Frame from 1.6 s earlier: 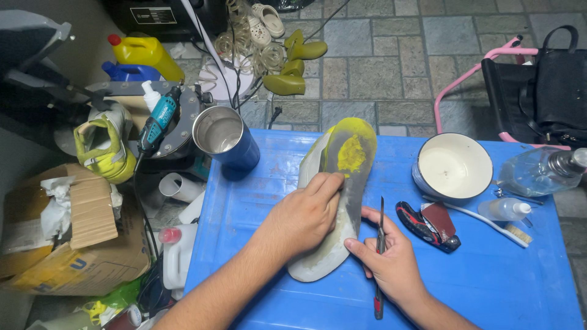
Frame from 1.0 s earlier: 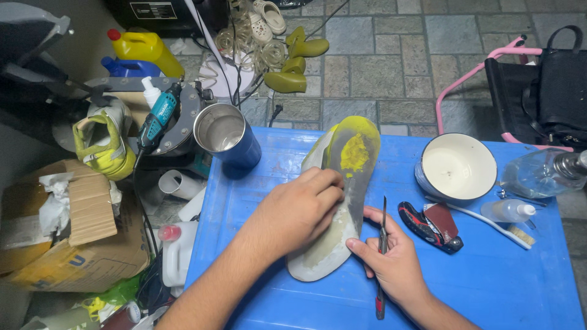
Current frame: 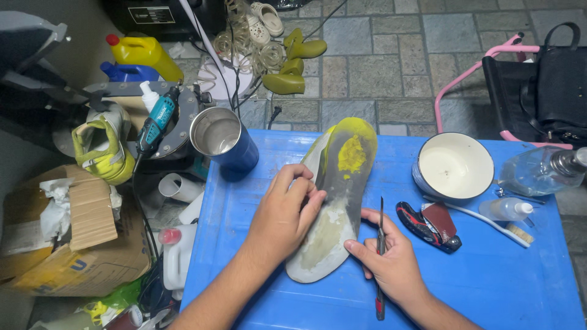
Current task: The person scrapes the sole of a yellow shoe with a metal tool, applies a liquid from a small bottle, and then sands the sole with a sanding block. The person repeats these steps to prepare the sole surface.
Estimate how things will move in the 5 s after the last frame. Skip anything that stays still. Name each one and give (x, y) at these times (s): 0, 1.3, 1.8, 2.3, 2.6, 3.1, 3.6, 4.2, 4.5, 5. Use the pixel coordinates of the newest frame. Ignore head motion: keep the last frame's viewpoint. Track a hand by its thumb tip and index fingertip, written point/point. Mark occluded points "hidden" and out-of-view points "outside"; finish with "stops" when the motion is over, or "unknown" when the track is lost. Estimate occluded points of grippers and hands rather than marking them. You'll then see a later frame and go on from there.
yellow and grey shoe with worn sole: (334, 200) (337, 196) (335, 198) (329, 198) (320, 191) (324, 192) (323, 194) stops
slim metal craft knife: (381, 258) (379, 250) (379, 253) (377, 243) (373, 230) (371, 224) (367, 227) (368, 231) (367, 240) (366, 233)
left hand: (323, 198)/(312, 191) (349, 217)/(321, 188) (328, 257)/(317, 174) (314, 204)/(311, 176) (302, 196)/(298, 159) (321, 203)/(322, 161) (346, 246)/(320, 165) stops
right hand: (348, 244)/(355, 216) (348, 243)/(355, 217) (359, 238)/(357, 217) (361, 216)/(355, 216) (379, 234)/(379, 226) (366, 236)/(360, 222) (363, 234)/(356, 227) (362, 235)/(357, 228) (358, 241)/(355, 239) (361, 234)/(356, 227)

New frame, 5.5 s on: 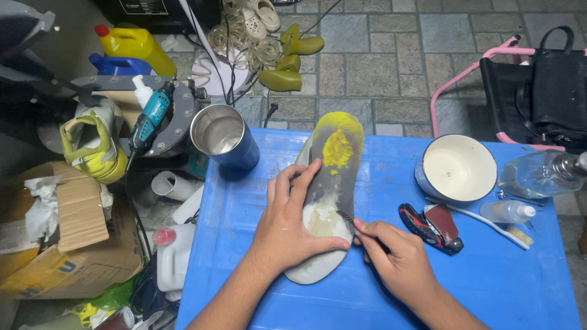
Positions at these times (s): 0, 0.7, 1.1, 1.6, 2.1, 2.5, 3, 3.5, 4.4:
yellow and grey shoe with worn sole: (327, 198) (325, 201) (325, 201) (327, 201) (330, 204) (343, 207) (346, 210) (347, 217) (345, 217)
slim metal craft knife: (377, 239) (368, 210) (355, 214) (395, 251) (404, 290) (411, 300) (411, 300) hidden hidden
dark red sandpaper piece: (441, 222) (441, 222) (441, 222) (441, 222) (441, 222) (441, 224) (388, 228) (379, 243) (367, 216)
left hand: (348, 250)/(315, 161) (344, 256)/(317, 162) (343, 256)/(317, 163) (320, 203)/(319, 168) (322, 209)/(323, 172) (331, 212)/(334, 178) (333, 215)/(342, 188) (335, 223)/(345, 195) (333, 229)/(346, 186)
right hand: (364, 237)/(358, 228) (371, 223)/(365, 207) (368, 225)/(361, 209) (389, 252)/(395, 229) (405, 267)/(409, 254) (438, 236)/(450, 214) (406, 228)/(396, 218) (369, 245)/(387, 213) (357, 212)/(364, 208)

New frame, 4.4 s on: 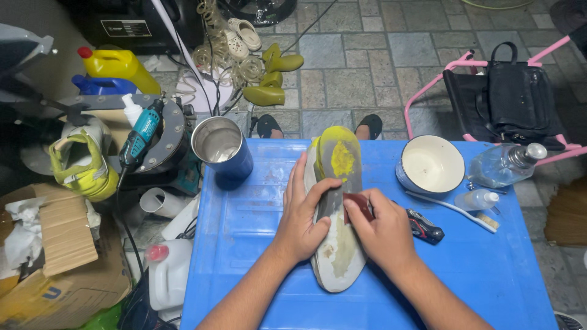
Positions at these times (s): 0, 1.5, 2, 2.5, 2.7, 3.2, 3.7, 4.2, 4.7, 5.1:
yellow and grey shoe with worn sole: (338, 208) (339, 207) (340, 204) (338, 205) (339, 204) (339, 204) (341, 202) (342, 200) (341, 199) (347, 198)
dark red sandpaper piece: (358, 204) (360, 204) (359, 198) (358, 203) (358, 204) (360, 218) (363, 198) (365, 192) (366, 205) (392, 273)
left hand: (328, 220)/(337, 180) (331, 220)/(330, 163) (329, 220)/(332, 164) (329, 219)/(340, 172) (330, 220)/(341, 175) stops
right hand: (348, 203)/(354, 200) (350, 202)/(359, 204) (351, 197)/(357, 200) (349, 201)/(358, 207) (351, 205)/(358, 210) (353, 217)/(363, 225) (354, 197)/(363, 205) (354, 192)/(357, 195) (351, 205)/(354, 207) (380, 269)/(377, 265)

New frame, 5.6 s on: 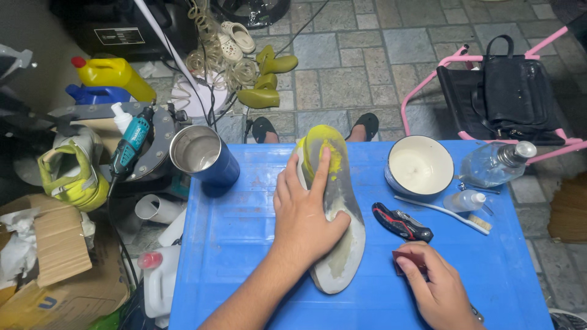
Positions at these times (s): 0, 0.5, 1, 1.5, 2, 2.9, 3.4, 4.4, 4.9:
yellow and grey shoe with worn sole: (332, 209) (326, 214) (322, 244) (326, 245) (326, 246) (327, 247) (326, 247) (329, 242) (329, 241)
dark red sandpaper piece: (409, 262) (362, 222) (358, 254) (357, 248) (358, 249) (357, 234) (357, 252) (362, 259) (362, 249)
left hand: (345, 216)/(326, 146) (332, 176)/(307, 136) (321, 195)/(313, 164) (325, 199)/(327, 187) (322, 200)/(328, 188) (320, 202)/(327, 187) (321, 203)/(326, 188) (321, 199)/(328, 184) (322, 199)/(329, 183)
right hand: (404, 261)/(401, 250) (349, 217)/(350, 223) (345, 253)/(352, 251) (342, 247)/(348, 251) (343, 246)/(352, 251) (342, 232)/(351, 238) (345, 247)/(356, 254) (349, 256)/(361, 260) (350, 251)/(359, 256)

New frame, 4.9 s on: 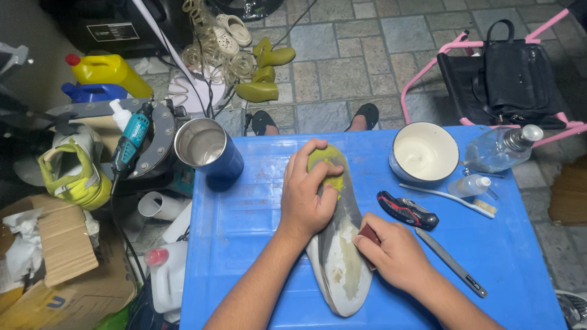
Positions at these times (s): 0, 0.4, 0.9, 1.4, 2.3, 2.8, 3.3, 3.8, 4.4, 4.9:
dark red sandpaper piece: (369, 237) (368, 236) (365, 227) (364, 220) (363, 224) (363, 224) (365, 223) (366, 228) (369, 241) (368, 238)
right hand: (356, 240)/(366, 245) (352, 236)/(363, 241) (352, 228)/(361, 233) (350, 220)/(360, 227) (350, 226)/(360, 232) (350, 226)/(360, 232) (353, 222)/(362, 231) (355, 228)/(364, 235) (356, 241)/(366, 245) (356, 236)/(366, 240)

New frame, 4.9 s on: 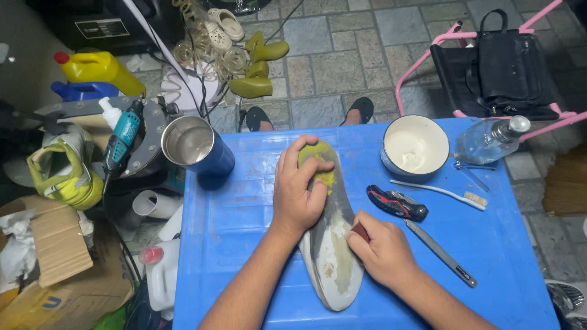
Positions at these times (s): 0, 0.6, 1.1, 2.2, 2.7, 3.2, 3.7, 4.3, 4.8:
dark red sandpaper piece: (360, 233) (355, 215) (355, 220) (360, 234) (361, 235) (358, 232) (355, 228) (350, 220) (352, 218)
right hand: (348, 231)/(358, 235) (346, 217)/(355, 223) (345, 225)/(354, 226) (350, 232)/(360, 237) (351, 235)/(360, 238) (350, 233)/(358, 236) (347, 230)/(353, 229) (345, 222)/(352, 221) (345, 220)/(352, 221)

